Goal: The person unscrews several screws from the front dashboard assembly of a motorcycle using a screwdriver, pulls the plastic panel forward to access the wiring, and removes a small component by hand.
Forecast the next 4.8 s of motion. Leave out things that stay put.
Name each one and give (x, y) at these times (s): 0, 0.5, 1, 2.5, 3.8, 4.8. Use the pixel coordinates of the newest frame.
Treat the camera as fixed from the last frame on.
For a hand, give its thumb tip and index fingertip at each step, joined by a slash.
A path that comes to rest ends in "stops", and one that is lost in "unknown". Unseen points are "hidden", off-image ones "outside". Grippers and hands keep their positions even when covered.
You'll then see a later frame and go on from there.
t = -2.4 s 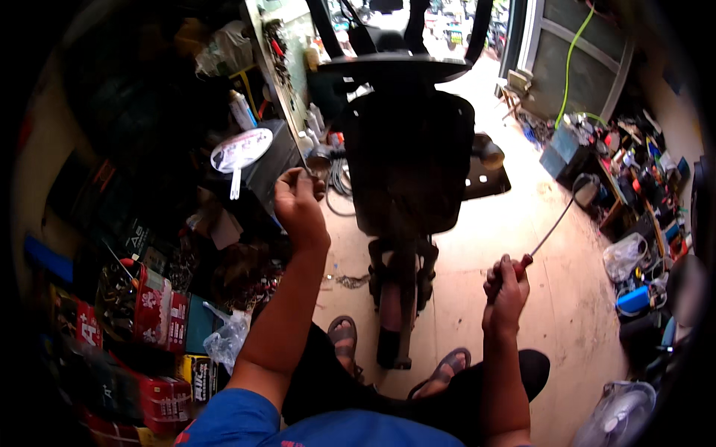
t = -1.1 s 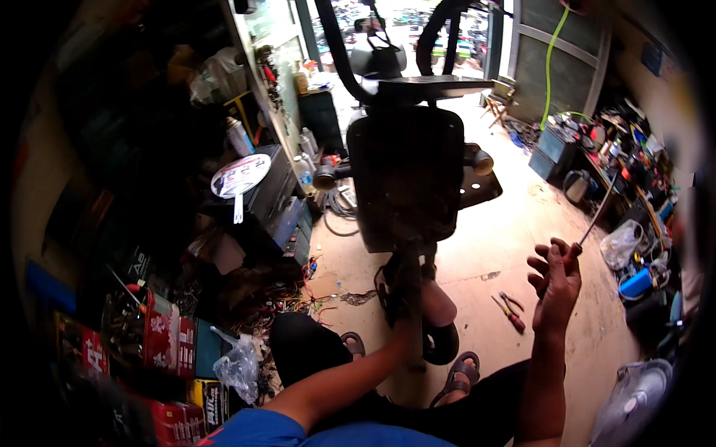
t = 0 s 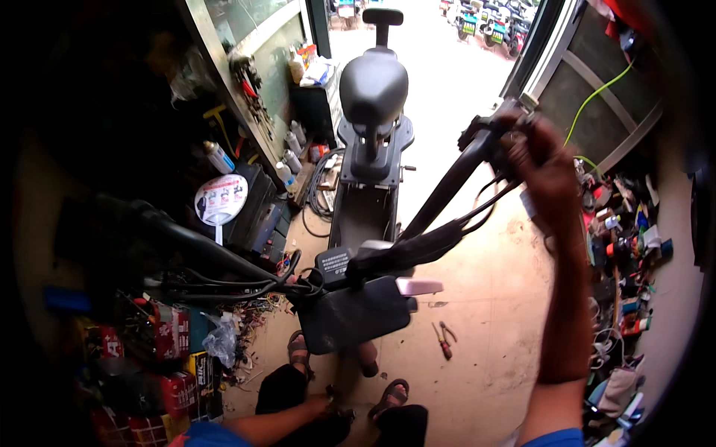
black electric scooter: (367, 223) (390, 204) (471, 151) (386, 95) (411, 100) (432, 27)
red-handled screwdriver: hidden (488, 118) (557, 213) (391, 63) (412, 69) (427, 25)
left hand: (333, 404)/(333, 403) (377, 423)/(379, 415) (541, 330)/(539, 307) (502, 274)/(513, 281) (560, 268)/(560, 274) (531, 68)/(530, 70)
right hand: (506, 141)/(501, 119) (504, 161)/(505, 133) (574, 270)/(569, 233) (393, 76)/(394, 80) (420, 74)/(424, 82) (430, 29)/(433, 29)

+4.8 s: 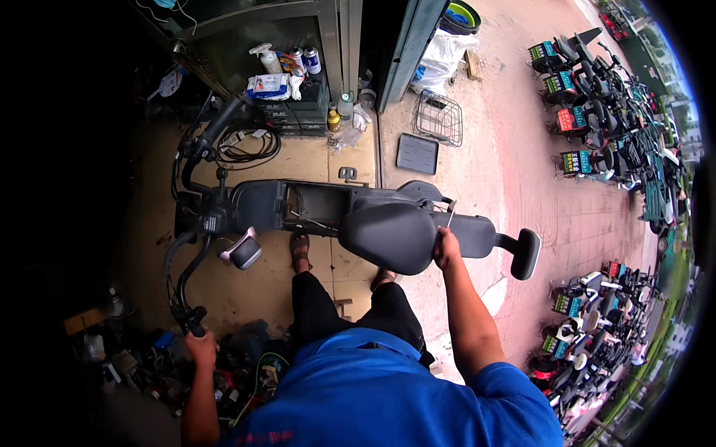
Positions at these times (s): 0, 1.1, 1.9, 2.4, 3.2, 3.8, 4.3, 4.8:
black electric scooter: (330, 215) (360, 206) (353, 198) (331, 195) (346, 212) (360, 203) (362, 205) (324, 198)
red-handled screwdriver: (450, 221) (459, 300) (460, 320) hidden hidden (511, 333) (509, 349) (336, 322)
left hand: (209, 330)/(206, 327) (429, 331)/(433, 330) (281, 160)/(290, 152) (289, 176)/(300, 164) (320, 175)/(329, 172) (317, 171)/(327, 164) (321, 172)/(330, 170) (316, 169)/(323, 169)
right hand: (441, 227)/(439, 233) (437, 302)/(441, 294) (440, 311)/(446, 303) (425, 356)/(434, 348) (449, 365)/(457, 355) (503, 318)/(505, 312) (505, 330)/(508, 325) (334, 323)/(347, 320)

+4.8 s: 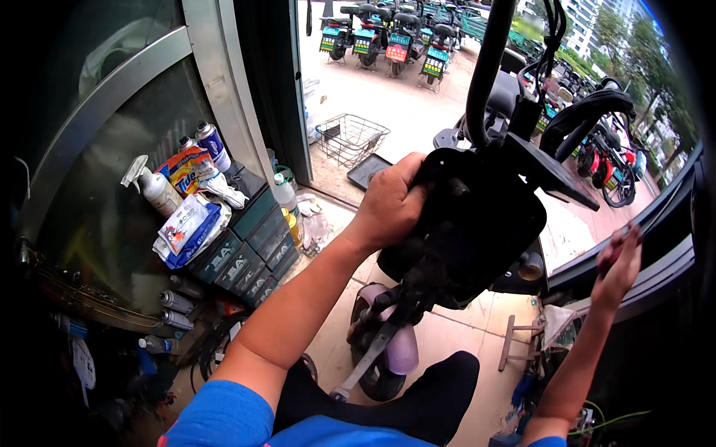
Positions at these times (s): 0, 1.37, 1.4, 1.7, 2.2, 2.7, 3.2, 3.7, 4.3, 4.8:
red-handled screwdriver: (632, 237) (473, 280) (473, 279) (470, 271) (480, 266) (478, 260) (481, 243) (486, 220) (479, 201) (447, 175)
left hand: (429, 180)/(437, 167) (437, 180)/(444, 163) (436, 179)/(443, 162) (433, 182)/(441, 168) (438, 187)/(444, 154) (470, 205)/(449, 154) (478, 202)/(453, 152) (476, 202)/(448, 158) (476, 207)/(452, 162) (477, 208)/(455, 169)
right hand: (639, 232)/(628, 225) (466, 329)/(487, 306) (467, 327)/(487, 303) (474, 317)/(486, 292) (486, 312)/(495, 283) (489, 303)/(493, 272) (504, 286)/(498, 256) (521, 263)/(504, 228) (513, 234)/(499, 206) (497, 215)/(476, 191)

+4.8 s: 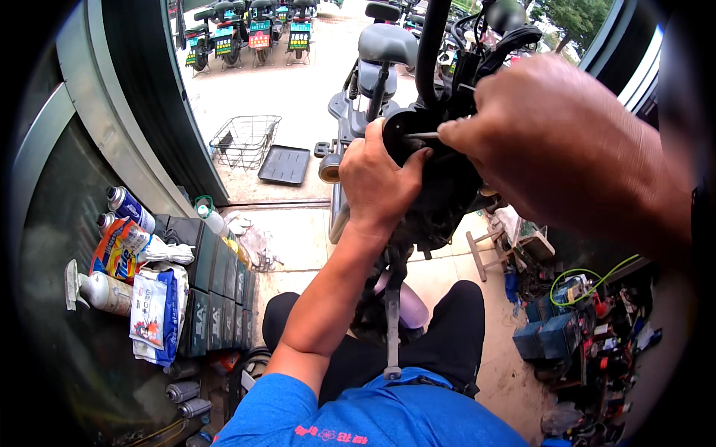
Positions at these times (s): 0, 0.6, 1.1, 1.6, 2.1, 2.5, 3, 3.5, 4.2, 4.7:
black electric scooter: (425, 173) (419, 166) (422, 167) (416, 180) (420, 166) (429, 164) (426, 167) (425, 175) (416, 169) (413, 163)
red-handled screwdriver: (436, 135) (456, 173) (456, 162) (454, 165) (452, 169) (461, 189) (507, 198) (490, 225) (471, 197) (453, 197)
small dark cylindrical lock component: (414, 143) (406, 141) (408, 139) (405, 139) (403, 139) (408, 141) (403, 138) (409, 139) (402, 137) (397, 137)
left hand: (423, 153)/(389, 126) (415, 151)/(383, 124) (420, 151)/(388, 125) (424, 155)/(385, 130) (412, 143)/(380, 121) (417, 149)/(380, 121) (411, 143)/(379, 121) (404, 144)/(376, 123) (389, 142)/(369, 127) (381, 143)/(362, 127)
right hand: (496, 155)/(470, 141) (497, 209)/(477, 181) (497, 194)/(479, 172) (479, 139)/(467, 122) (491, 204)/(474, 177) (486, 221)/(476, 195) (537, 235)/(532, 209) (506, 265)/(512, 236) (482, 236)/(480, 206) (463, 238)/(463, 205)

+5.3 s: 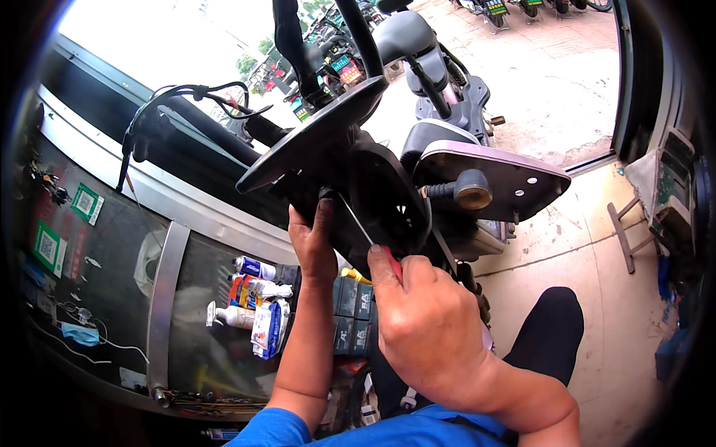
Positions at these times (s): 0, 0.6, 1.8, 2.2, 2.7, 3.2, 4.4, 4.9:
black electric scooter: (397, 196) (398, 195) (389, 181) (388, 185) (384, 189) (380, 189) (377, 193) (379, 200)
red-handled screwdriver: (374, 246) (378, 246) (392, 225) (395, 226) (395, 225) (398, 226) (391, 229) (404, 238)
left hand: (324, 200)/(319, 185) (323, 201)/(317, 185) (322, 208)/(316, 187) (316, 209)/(313, 190) (321, 209)/(311, 190) (323, 203)/(314, 190) (332, 196)/(332, 183) (342, 188)/(344, 183)
right hand: (399, 295)/(383, 253) (401, 294)/(388, 255) (427, 266)/(407, 229) (432, 265)/(410, 226) (431, 259)/(410, 224) (420, 257)/(412, 222) (425, 259)/(409, 226) (443, 281)/(425, 234)

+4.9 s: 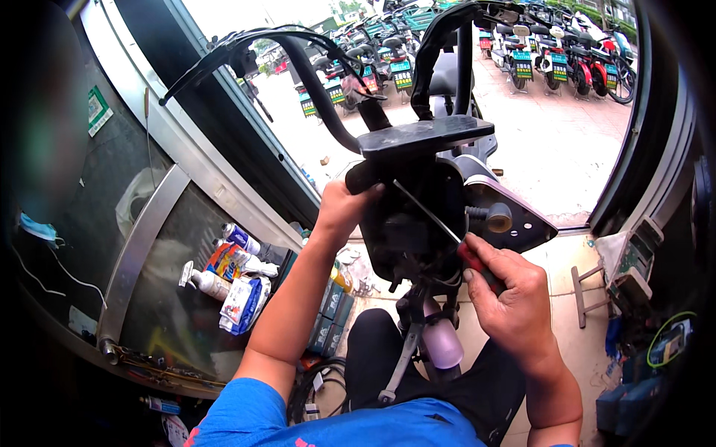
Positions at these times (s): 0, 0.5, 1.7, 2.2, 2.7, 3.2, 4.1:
red-handled screwdriver: (454, 238) (457, 248) (452, 268) (539, 317) (566, 359) (542, 341) (480, 359)
small dark cylindrical lock component: (378, 184) hidden (356, 178) (337, 258) (313, 269) (329, 279) (350, 309)
left hand: (383, 188)/(382, 184) (353, 194)/(374, 179) (356, 170)/(361, 179) (328, 261)/(338, 258) (307, 276)/(313, 257) (315, 283)/(324, 264) (339, 305)/(349, 297)
right hand: (475, 276)/(472, 238) (469, 283)/(469, 249) (454, 305)/(458, 268) (518, 342)/(540, 319) (571, 353)/(567, 351) (543, 346)/(541, 345) (523, 379)/(526, 374)

